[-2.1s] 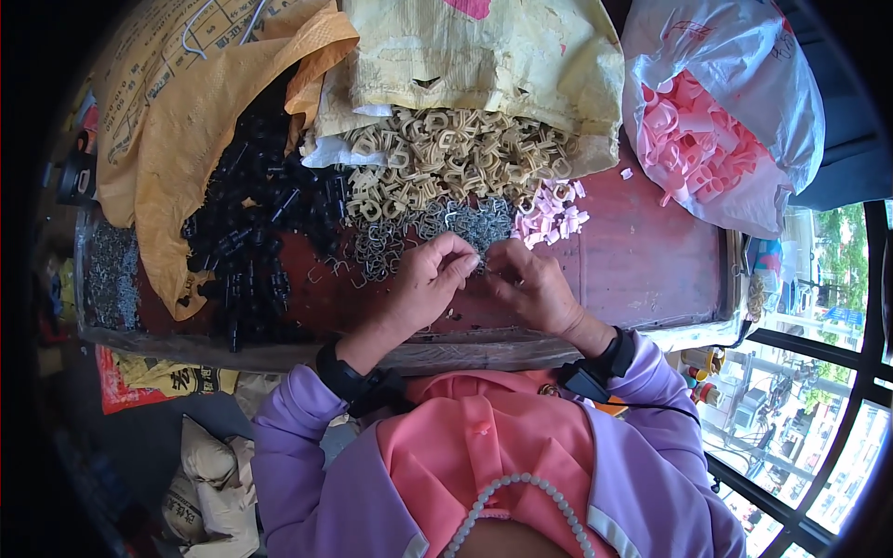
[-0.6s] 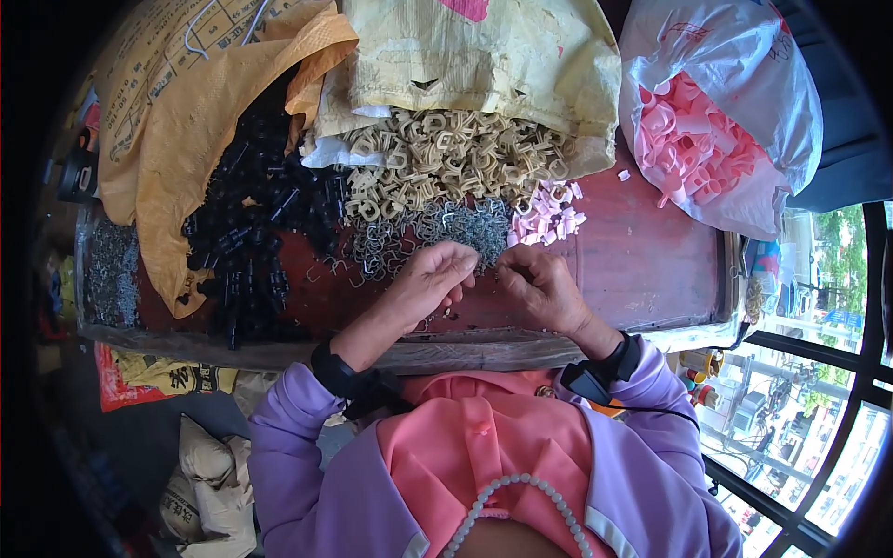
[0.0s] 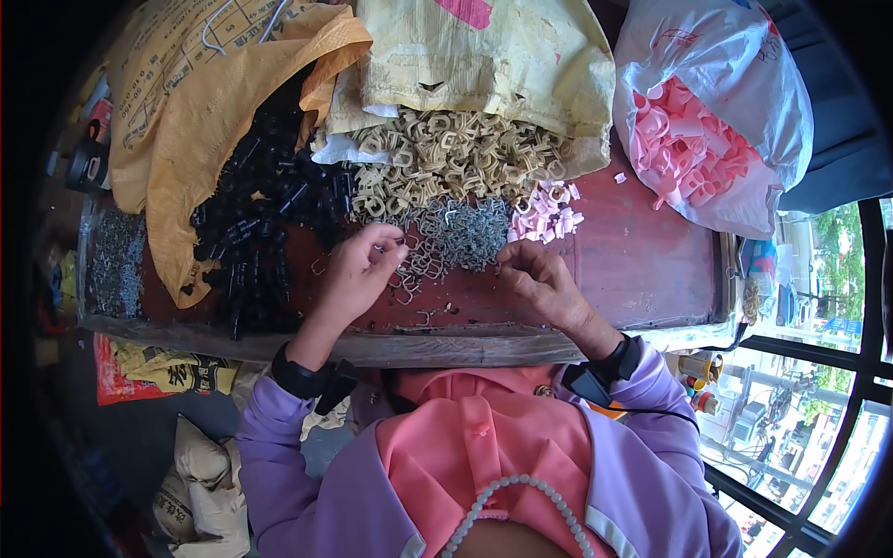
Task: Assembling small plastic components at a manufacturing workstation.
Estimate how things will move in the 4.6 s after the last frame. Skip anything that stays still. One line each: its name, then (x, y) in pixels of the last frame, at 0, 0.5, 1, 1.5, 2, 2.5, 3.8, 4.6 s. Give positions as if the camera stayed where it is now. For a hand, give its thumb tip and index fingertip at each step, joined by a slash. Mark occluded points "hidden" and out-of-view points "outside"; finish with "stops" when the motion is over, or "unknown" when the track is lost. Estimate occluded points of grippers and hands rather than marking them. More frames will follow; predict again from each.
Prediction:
black plastic core: hidden hidden (392, 255) (478, 273) (479, 266) (470, 252) stops
left hand: (401, 250)/(398, 237) (318, 238)/(304, 221) (375, 251)/(387, 237) (460, 272)/(477, 262) (461, 263)/(479, 261) (451, 251)/(470, 252) stops
right hand: (505, 272)/(500, 263) (513, 270)/(509, 242) (493, 288)/(492, 243) (481, 289)/(482, 223) (480, 284)/(480, 221) (476, 294)/(484, 219) (473, 288)/(486, 232) (475, 285)/(483, 275)

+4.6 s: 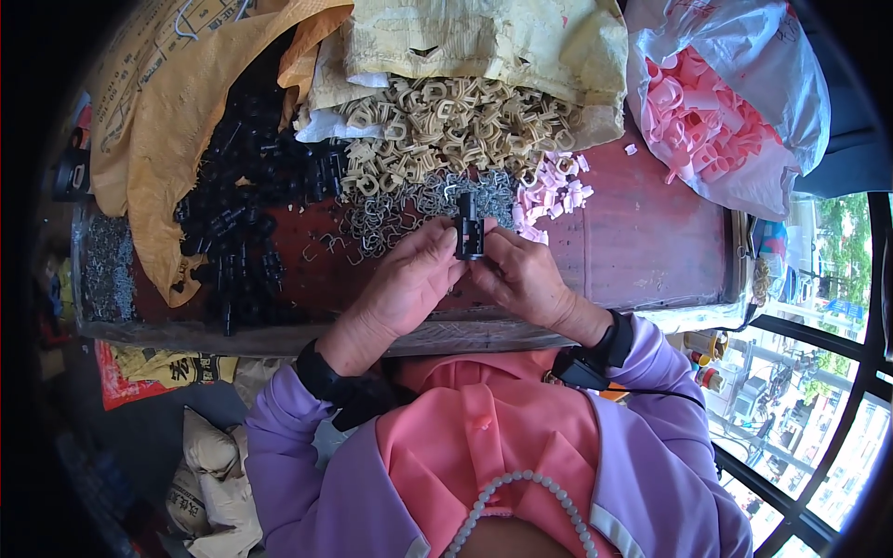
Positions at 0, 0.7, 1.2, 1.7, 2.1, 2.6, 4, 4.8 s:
black plastic core: (469, 229) (479, 246) (482, 254) (478, 263) (485, 268) (494, 260) (418, 222) (483, 231)
bent metal wire clip: hidden hidden hidden hidden hidden hidden (450, 227) (504, 247)
left hand: (445, 232)/(473, 229) (453, 248)/(473, 240) (461, 259)/(480, 250) (468, 270)/(485, 258) (472, 275)/(490, 262) (475, 276)/(496, 262) (398, 239)/(416, 224) (464, 243)/(485, 230)
right hand: (479, 267)/(488, 257) (501, 279)/(497, 265) (491, 283)/(489, 269) (490, 282)/(492, 269) (498, 280)/(493, 244) (488, 281)/(467, 222) (464, 219)/(457, 232) (518, 245)/(514, 248)

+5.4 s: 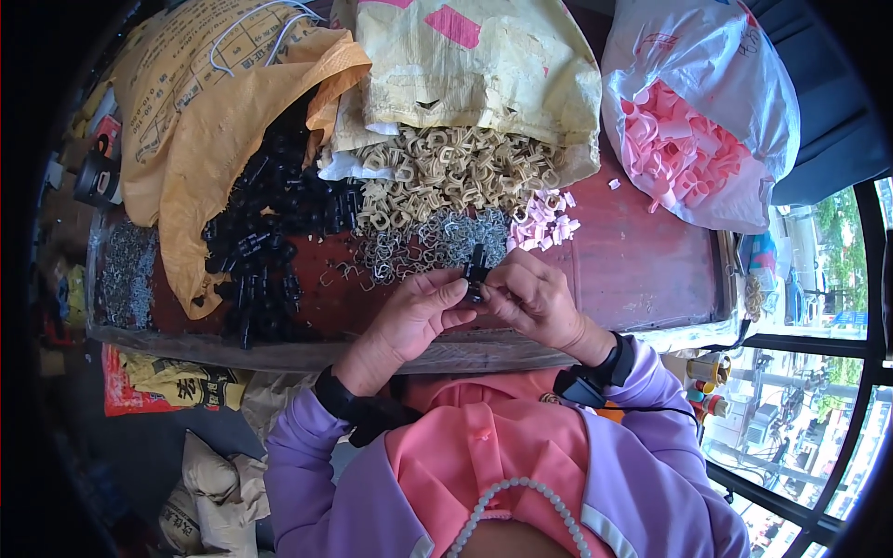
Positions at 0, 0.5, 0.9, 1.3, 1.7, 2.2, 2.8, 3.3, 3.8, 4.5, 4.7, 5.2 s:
black plastic core: (476, 273) (454, 272) (395, 256) (428, 246) (448, 250) (462, 251) (468, 267) (481, 282) (471, 263) (493, 271) (483, 277) (467, 265)
bent metal wire clip: (477, 290) (457, 280) hidden hidden hidden hidden hidden hidden hidden hidden hidden hidden
beige plastic latch: hidden hidden hidden (458, 267) (470, 277) (494, 269) (487, 278) (482, 285) (471, 264) (490, 278) (483, 283) (464, 270)
small pink plastic button: hidden hidden hidden hidden hidden hidden hidden hidden hidden (504, 286) (523, 281) hidden
left hand: (456, 283)/(475, 276) (437, 282)/(453, 276) (382, 267)/(395, 259) (413, 259)/(425, 250) (432, 261)/(443, 256) (444, 261)/(457, 254) (447, 280)/(462, 268) (464, 277)/(477, 275) (458, 264)/(472, 265) (476, 281)/(487, 275) (472, 283)/(483, 276) (453, 270)/(461, 266)
right hand: (489, 293)/(496, 287) (472, 289)/(471, 277) (427, 222)/(419, 211) (448, 247)/(449, 257) (479, 276)/(472, 263) (500, 258)/(499, 264) (468, 268)/(479, 272) (486, 261)/(494, 266) (556, 247)/(557, 236) (522, 269)/(516, 281) (534, 270)/(529, 280) (749, 286)/(748, 291)

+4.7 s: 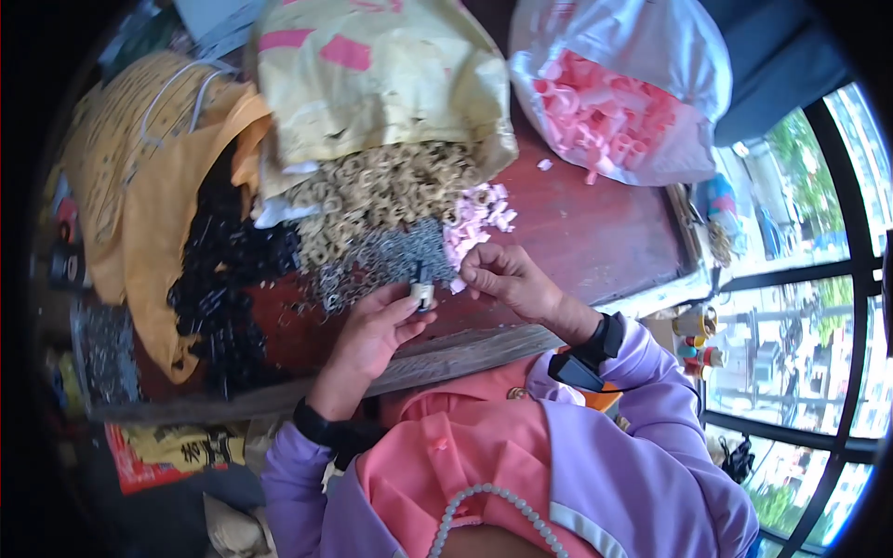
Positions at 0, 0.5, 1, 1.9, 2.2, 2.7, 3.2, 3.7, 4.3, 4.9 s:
black plastic core: (420, 289) (405, 281) (397, 285) (420, 279) (425, 278) (428, 279) (435, 275) (432, 278) (429, 277) (433, 284)
pink plastic handle with loop strap: hidden hidden hidden hidden hidden hidden hidden hidden (573, 179) (513, 229)
beige plastic latch: (421, 294) (404, 286) (397, 289) (421, 287) (426, 287) hidden hidden hidden hidden hidden
small pink plastic button: (544, 165) (544, 165) (519, 191) (438, 279) (431, 284) (432, 275) (431, 280) (423, 282) (417, 282) (418, 288)
left hand: (410, 297)/(420, 288) (392, 288)/(400, 283) (383, 292)/(395, 285) (406, 292)/(417, 282) (412, 291)/(423, 279) (414, 287)/(430, 279) (424, 281)/(440, 282) (418, 283)/(428, 286) (408, 280)/(421, 277) (409, 289)/(421, 279)
right hand: (466, 272)/(465, 282) (709, 233)/(710, 238) (552, 178)/(546, 161) (452, 281)/(437, 265) (443, 287)/(430, 274) (431, 294)/(431, 268) (462, 281)/(463, 253) (584, 157)/(596, 142) (559, 186)/(573, 166) (528, 208)/(501, 198)

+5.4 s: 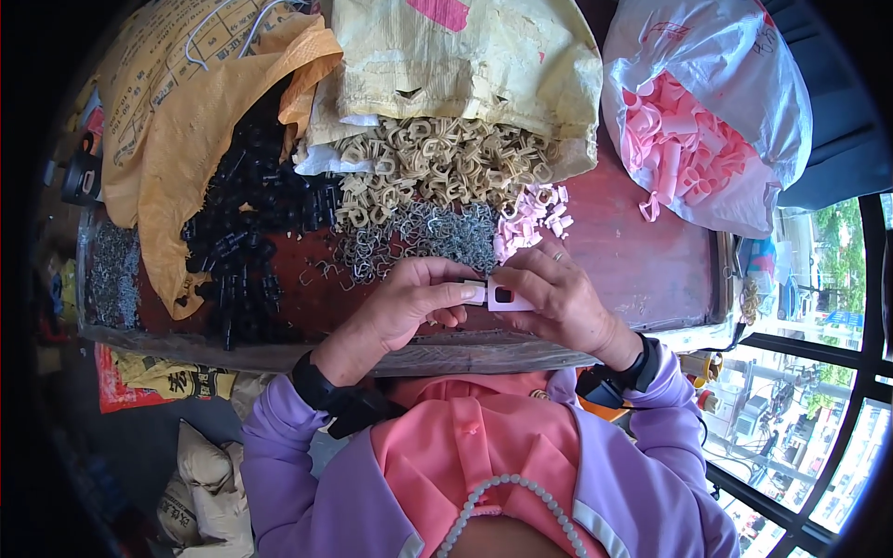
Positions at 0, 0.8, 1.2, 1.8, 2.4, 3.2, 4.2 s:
black plastic core: (480, 293) (466, 271) (455, 269) (463, 263) (457, 251) (473, 260) (480, 255)
pink plastic handle with loop strap: (511, 294) (495, 280) (494, 281) (488, 285) (551, 288) (609, 291) (609, 291)
small pink plastic button: (474, 294) (470, 271) (463, 270) (454, 263) (445, 255) hidden hidden
left hand: (468, 289)/(478, 281) (474, 279)/(481, 258) (476, 292)/(465, 224) (476, 277)/(478, 240) (441, 252)/(440, 238) (456, 263)/(461, 249) (465, 264)/(472, 248)
right hand: (515, 317)/(504, 276) (493, 302)/(489, 260) (488, 321)/(478, 244) (473, 316)/(470, 233) (578, 275)/(581, 240) (480, 280)/(485, 267) (484, 261)/(492, 258)

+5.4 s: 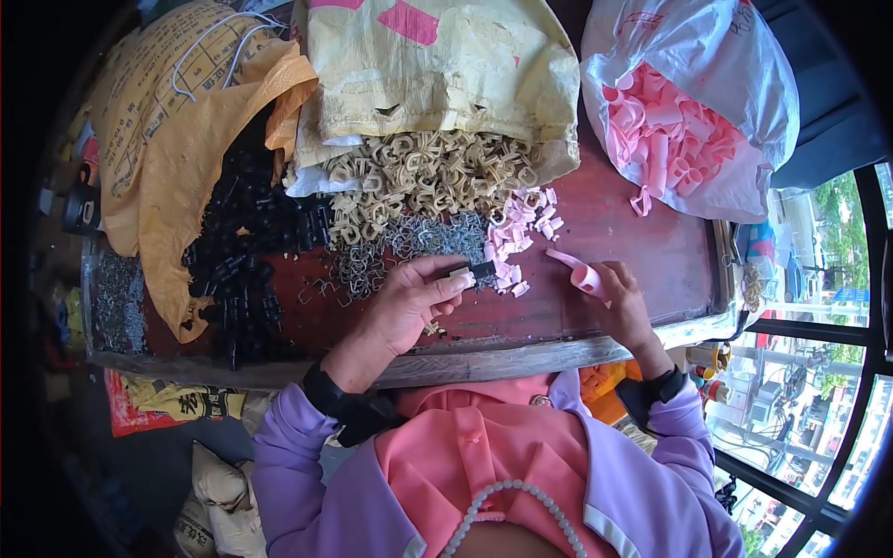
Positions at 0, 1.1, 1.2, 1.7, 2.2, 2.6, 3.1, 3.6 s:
black plastic core: (476, 273) (469, 285) (472, 285) (503, 314) (603, 280) hidden hidden hidden
pink plastic handle with loop strap: (590, 282) (500, 299) (502, 299) (510, 321) (612, 300) hidden hidden hidden
left hand: (458, 282)/(466, 262) (466, 282)/(474, 276) (470, 288)/(476, 282) (485, 299)/(493, 282) (459, 284)/(459, 260) (391, 252)/(399, 234) (301, 281)/(291, 261) (268, 277)/(253, 259)
right hand: (592, 296)/(597, 266) (491, 323)/(496, 276) (492, 321)/(497, 275) (503, 371)/(475, 282) (612, 312)/(605, 271) (650, 379)/(658, 372) (637, 317)/(638, 311) (647, 313)/(651, 311)

